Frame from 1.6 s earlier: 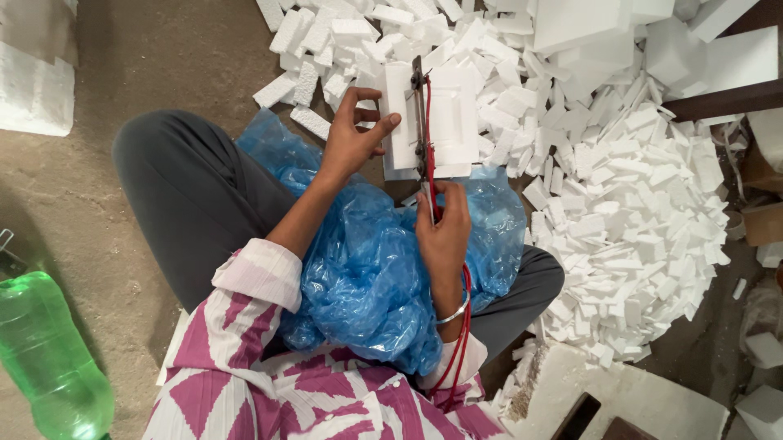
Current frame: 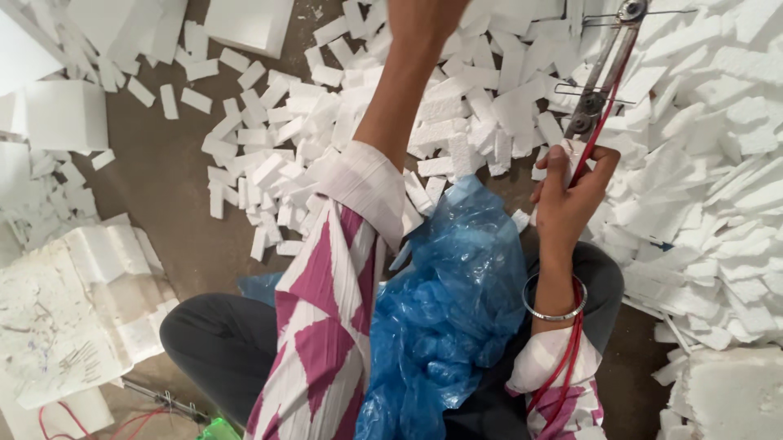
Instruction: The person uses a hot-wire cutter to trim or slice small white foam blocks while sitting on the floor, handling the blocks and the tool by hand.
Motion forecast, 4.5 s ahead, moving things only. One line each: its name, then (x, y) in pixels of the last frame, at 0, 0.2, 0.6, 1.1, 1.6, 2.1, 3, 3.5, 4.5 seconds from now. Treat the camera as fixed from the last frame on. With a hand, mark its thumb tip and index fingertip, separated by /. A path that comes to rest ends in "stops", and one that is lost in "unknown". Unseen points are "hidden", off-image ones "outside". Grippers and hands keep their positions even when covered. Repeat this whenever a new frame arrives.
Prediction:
hot-wire cutter with red cable: (596, 92) (593, 92) (536, 127) (419, 231) (361, 248) (368, 245) (342, 258) (324, 267) (434, 182)
white foam block: hidden (385, 33) (330, 206) (336, 226) (335, 242) (336, 243) (335, 237) (334, 238) (331, 250)
right hand: (557, 146)/(579, 154) (554, 148)/(578, 155) (518, 173)/(539, 175) (427, 308)/(443, 296) (387, 309)/(398, 297) (393, 299)/(403, 288) (366, 313)/(377, 301) (349, 324)/(360, 311) (444, 263)/(458, 251)

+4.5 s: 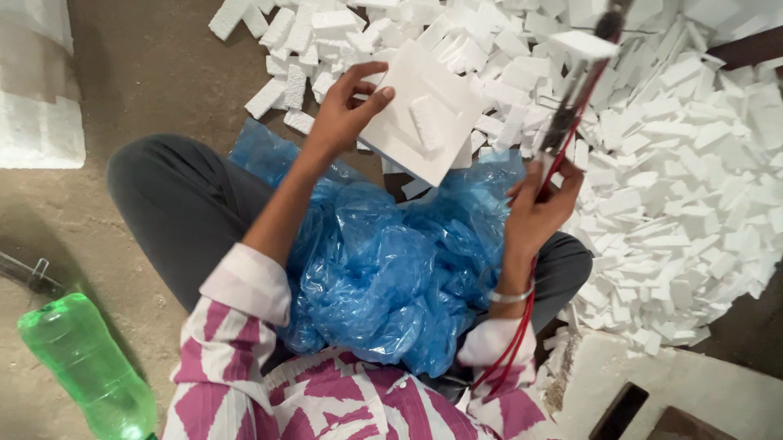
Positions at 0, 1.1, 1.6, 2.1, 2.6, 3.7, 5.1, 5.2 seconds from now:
hot-wire cutter with red cable: (577, 92) (490, 111) (461, 111) (451, 111) (428, 111) (422, 99) (695, 106) (689, 104)
white foam block: (418, 112) (420, 96) (418, 94) (418, 91) (417, 90) (415, 87) hidden hidden
left hand: (390, 97)/(381, 65) (384, 105)/(360, 64) (387, 103)/(364, 62) (387, 106)/(363, 60) (386, 104)/(362, 61) (381, 101)/(359, 59) outside outside
right hand: (534, 167)/(549, 163) (480, 182)/(495, 174) (459, 172)/(472, 166) (443, 173)/(454, 168) (421, 174)/(435, 168) (408, 178)/(420, 168) (642, 132)/(650, 146) (642, 129)/(649, 141)

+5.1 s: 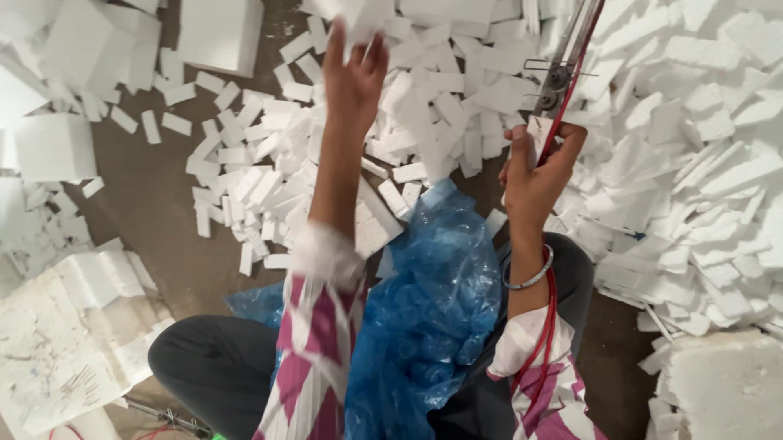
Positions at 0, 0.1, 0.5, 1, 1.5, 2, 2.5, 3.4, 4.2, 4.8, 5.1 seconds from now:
hot-wire cutter with red cable: (562, 67) (552, 69) (485, 125) (332, 239) (325, 238) (326, 240) (307, 252) (288, 261) (404, 177) (418, 180) (344, 217)
white foam block: (352, 15) (299, 41) (320, 219) (306, 233) (303, 234) (304, 233) (304, 233) (305, 232) (325, 248) (291, 236) (291, 229)
left hand: (336, 35)/(346, 23) (284, 95)/(304, 83) (290, 267)/(290, 263) (301, 280)/(274, 254) (300, 279)/(275, 252) (296, 278)/(279, 250) (296, 281)/(281, 251) (298, 278)/(282, 250) (272, 249)/(279, 222) (273, 274)/(262, 259) (278, 267)/(269, 251)
right hand: (518, 128)/(545, 133) (517, 125)/(541, 128) (472, 180)/(489, 179) (359, 300)/(368, 287) (354, 293)/(360, 280) (352, 294)/(361, 284) (333, 305)/(342, 293) (318, 316)/(327, 303) (410, 249)/(425, 240) (420, 247)/(437, 236) (371, 285)/(383, 270)

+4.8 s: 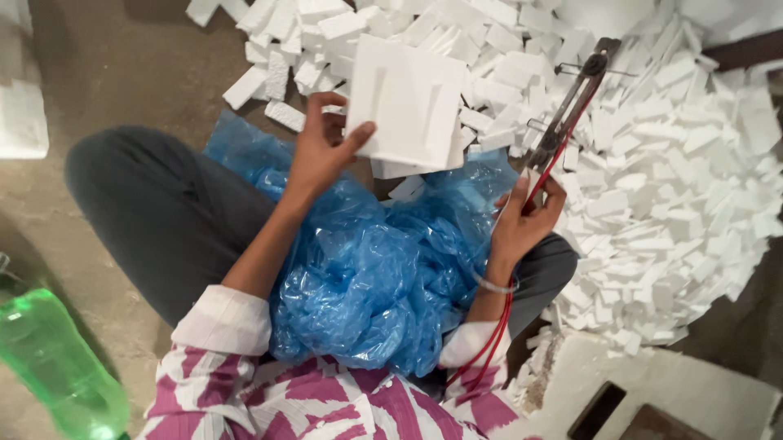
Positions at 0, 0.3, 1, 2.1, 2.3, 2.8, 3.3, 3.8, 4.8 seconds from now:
hot-wire cutter with red cable: (563, 122) (498, 114) (454, 117) (417, 114) (409, 114) (395, 114) (393, 114) (392, 112) (606, 136)
left hand: (369, 127)/(343, 106) (377, 123)/(357, 102) (383, 128)/(360, 105) (378, 129)/(363, 104) (378, 129)/(363, 105) (379, 129)/(364, 106) (378, 127)/(363, 104) (379, 125)/(364, 104) (102, 90)/(96, 44)
right hand: (522, 178)/(536, 177) (482, 187)/(497, 179) (450, 181)/(461, 174) (409, 181)/(421, 177) (405, 181)/(417, 177) (393, 181)/(405, 174) (390, 179)/(402, 169) (386, 175)/(402, 165) (563, 170)/(575, 173)

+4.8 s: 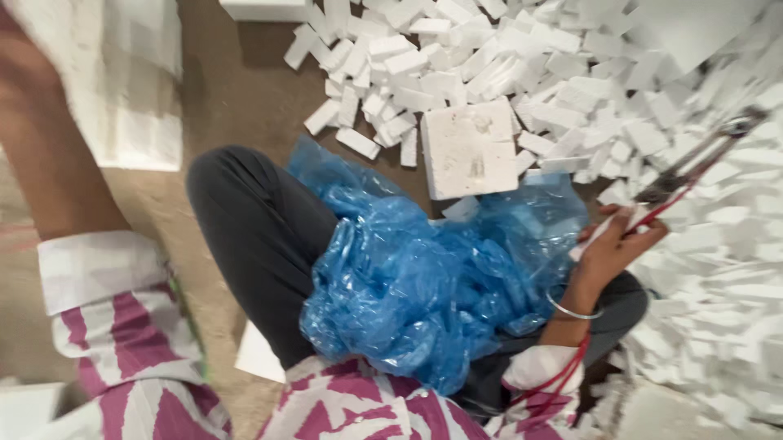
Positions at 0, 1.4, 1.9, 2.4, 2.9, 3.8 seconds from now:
hot-wire cutter with red cable: (679, 174) (596, 143) (585, 116) (569, 142) (573, 141) (602, 165)
white foam block: (266, 9) outside outside (450, 100) (458, 137) (478, 131)
left hand: (203, 128)/(204, 94) outside (344, 3)/outside (410, 101)/(391, 65) (425, 147)/(402, 137) (444, 162)/(418, 117)
right hand: (626, 208)/(641, 212) (541, 173)/(574, 179) (516, 161)/(560, 156) (508, 176)/(546, 176) (515, 180)/(548, 177) (557, 213)/(574, 211)

